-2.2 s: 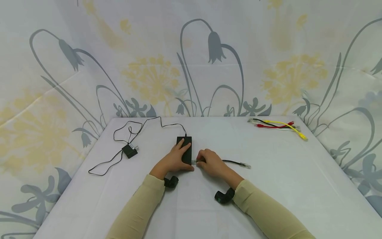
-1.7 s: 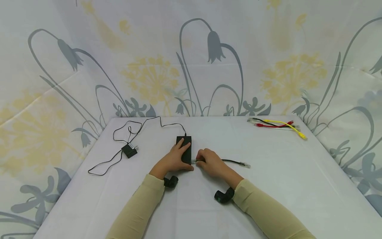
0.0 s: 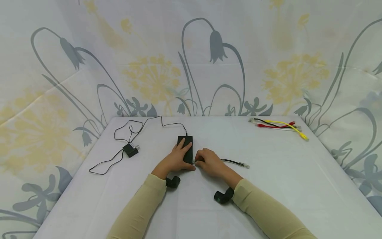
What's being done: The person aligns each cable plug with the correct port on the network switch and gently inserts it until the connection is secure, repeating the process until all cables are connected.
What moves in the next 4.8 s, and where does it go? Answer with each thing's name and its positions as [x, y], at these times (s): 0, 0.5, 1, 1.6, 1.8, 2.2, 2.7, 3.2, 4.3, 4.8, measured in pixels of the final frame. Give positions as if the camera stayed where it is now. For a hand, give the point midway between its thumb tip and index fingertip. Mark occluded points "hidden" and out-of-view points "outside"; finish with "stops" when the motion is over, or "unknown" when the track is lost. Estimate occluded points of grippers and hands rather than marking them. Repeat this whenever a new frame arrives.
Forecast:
right hand: [197, 162] [197, 161] [198, 159] [204, 156] [207, 155] [214, 151] [225, 144] [234, 137] [250, 127] [257, 125]

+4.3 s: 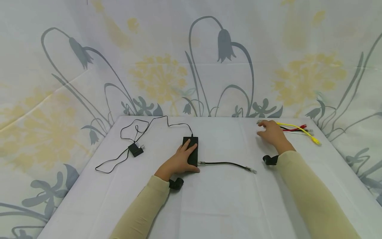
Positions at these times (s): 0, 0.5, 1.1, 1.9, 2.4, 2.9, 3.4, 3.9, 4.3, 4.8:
red network cable: [288, 130] [288, 130] [288, 130] [284, 129] [284, 128] [284, 122] [280, 107] [284, 104] [286, 102] [273, 115]
right hand: [258, 129] [266, 127] [272, 128] [271, 128] [269, 126] [273, 116] [280, 107] [285, 102] [288, 101] [272, 113]

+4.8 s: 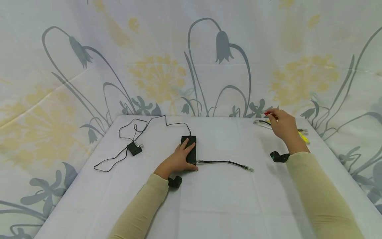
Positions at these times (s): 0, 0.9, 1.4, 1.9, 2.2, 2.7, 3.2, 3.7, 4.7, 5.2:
red network cable: [270, 114] [257, 138] [250, 143] [245, 147] [241, 149] [235, 152] [230, 154] [226, 155] [221, 157] [220, 157]
right hand: [268, 113] [244, 135] [235, 142] [230, 145] [227, 147] [220, 151] [214, 153] [208, 156] [203, 158] [203, 157]

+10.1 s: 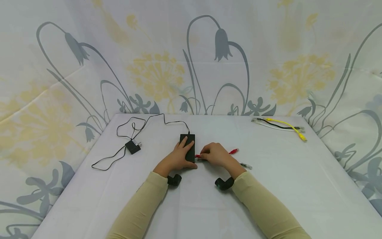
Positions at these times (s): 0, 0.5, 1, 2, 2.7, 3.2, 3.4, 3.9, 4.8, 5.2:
white network cable: [279, 129] [279, 129] [279, 129] [279, 129] [279, 129] [279, 129] [279, 129] [282, 130] [261, 117] [271, 107]
right hand: [201, 155] [209, 150] [218, 142] [234, 130] [247, 123] [255, 123] [257, 124] [260, 125] [259, 119] [268, 108]

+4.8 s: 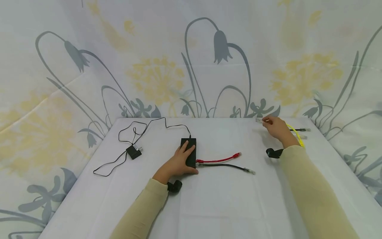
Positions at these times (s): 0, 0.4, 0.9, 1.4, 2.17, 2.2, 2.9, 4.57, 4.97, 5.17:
white network cable: [263, 120] [273, 110] [267, 115] [257, 122] [254, 135] [254, 135] [243, 140] [225, 151] stops
right hand: [262, 121] [271, 110] [267, 112] [253, 120] [240, 126] [240, 126] [229, 134] [208, 150] [207, 152] [207, 153]

